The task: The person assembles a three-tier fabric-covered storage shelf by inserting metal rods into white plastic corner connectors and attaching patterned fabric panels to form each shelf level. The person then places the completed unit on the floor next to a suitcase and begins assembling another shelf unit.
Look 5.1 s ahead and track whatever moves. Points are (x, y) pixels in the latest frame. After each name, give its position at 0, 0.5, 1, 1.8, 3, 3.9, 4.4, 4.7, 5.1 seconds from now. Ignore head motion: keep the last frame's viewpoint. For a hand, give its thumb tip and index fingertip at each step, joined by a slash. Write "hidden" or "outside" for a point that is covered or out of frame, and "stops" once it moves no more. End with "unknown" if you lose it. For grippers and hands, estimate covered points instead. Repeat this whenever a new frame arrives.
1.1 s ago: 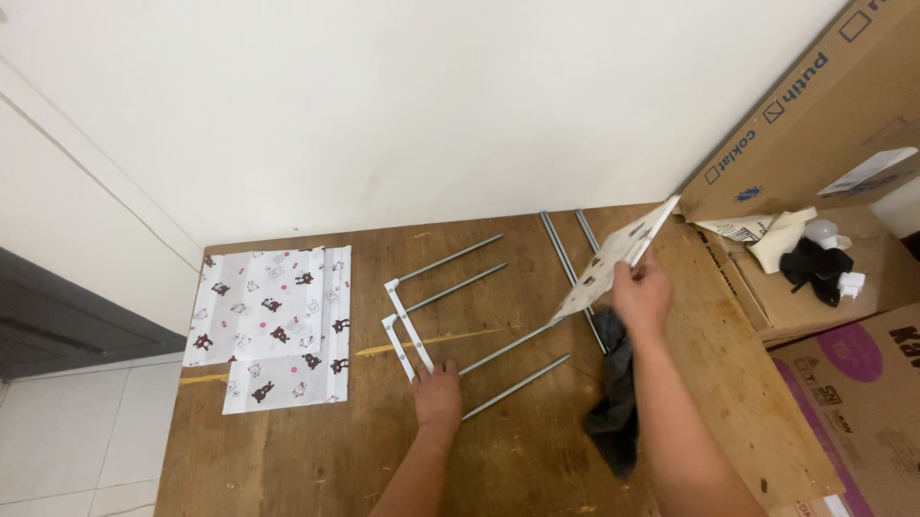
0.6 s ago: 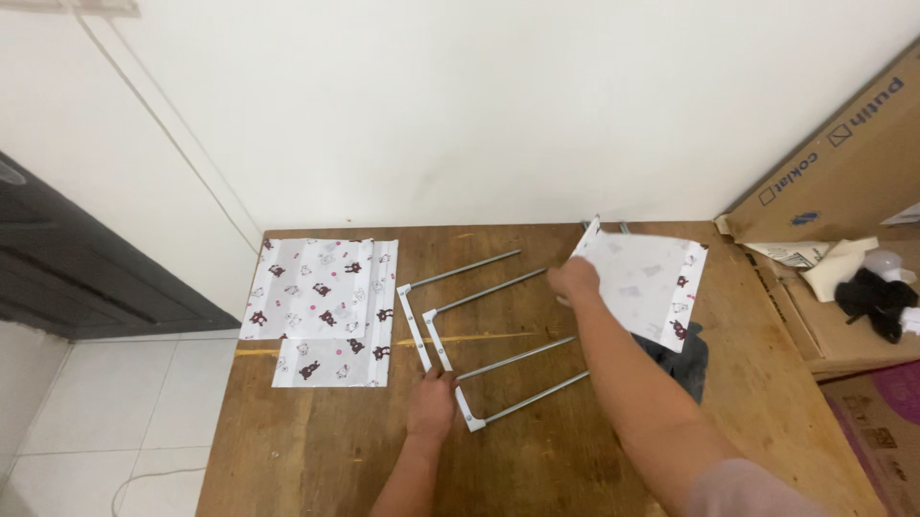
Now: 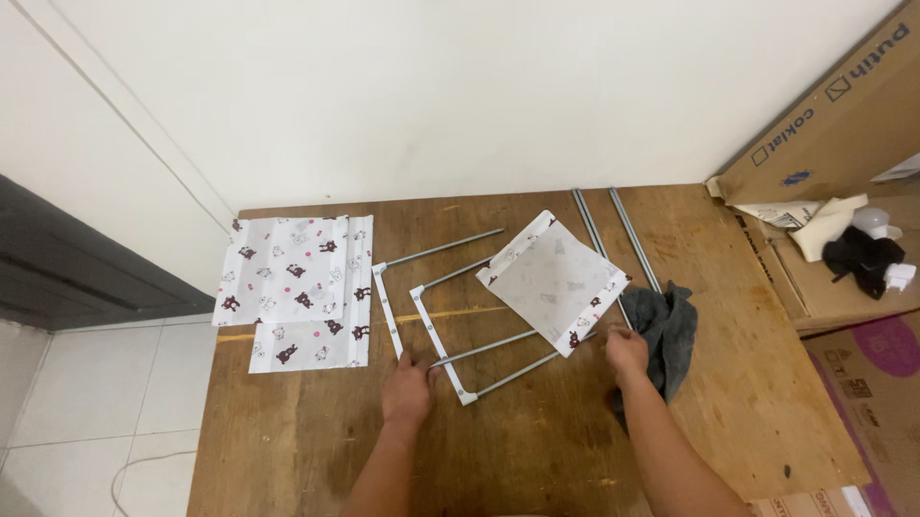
white bear-patterned fabric panel: (553, 281) (553, 277) (558, 268) (559, 269) (569, 274) (578, 265) stops
white connector with two metal rods: (390, 316) (384, 316) (389, 326) (396, 325) (398, 336) (391, 338) stops
left hand: (436, 370)/(428, 368) (426, 364)/(419, 361) (439, 364)/(425, 368) (450, 362)/(437, 364) (465, 273)/(462, 270) (474, 251)/(469, 253) stops
right hand: (607, 314)/(609, 318) (556, 333)/(558, 338) (576, 307)/(573, 312) (569, 307)/(565, 315) (507, 258)/(498, 252) (519, 238)/(518, 235) (519, 234)/(519, 231) (519, 235)/(516, 231) (509, 237)/(505, 233)

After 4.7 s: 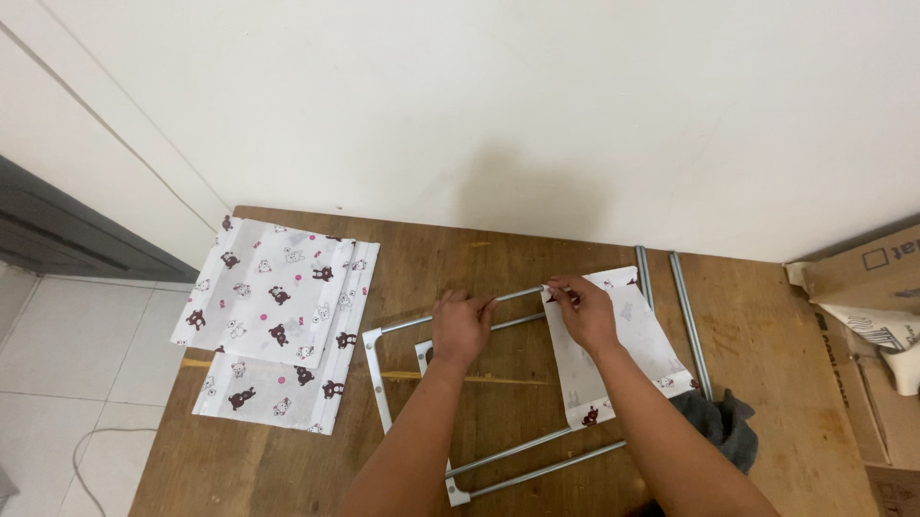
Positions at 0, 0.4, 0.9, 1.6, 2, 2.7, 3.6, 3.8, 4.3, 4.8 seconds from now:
white bear-patterned fabric panel: (622, 342) (621, 341) (610, 329) (559, 293) (586, 262) (599, 224) (593, 274) (598, 280) (562, 304) (574, 322)
white connector with two metal rods: (379, 391) (381, 395) (392, 413) (429, 468) (452, 478) (540, 406) (535, 431) (534, 433) (509, 467) (532, 422)
left hand: (493, 303)/(489, 300) (494, 307)/(492, 303) (502, 313)/(498, 309) (484, 302)/(479, 294) (475, 295)/(472, 290) (491, 309)/(489, 296) (473, 339)/(471, 311) (475, 339)/(474, 315) (460, 352)/(459, 330) (463, 363)/(460, 336)
right hand: (555, 291)/(552, 284) (543, 292)/(539, 286) (524, 298)/(518, 290) (557, 290)/(579, 264) (627, 337)/(603, 333) (666, 322)/(665, 304) (680, 378)/(690, 365) (680, 384)/(691, 370) (606, 379)/(617, 369) (637, 387)/(647, 377)

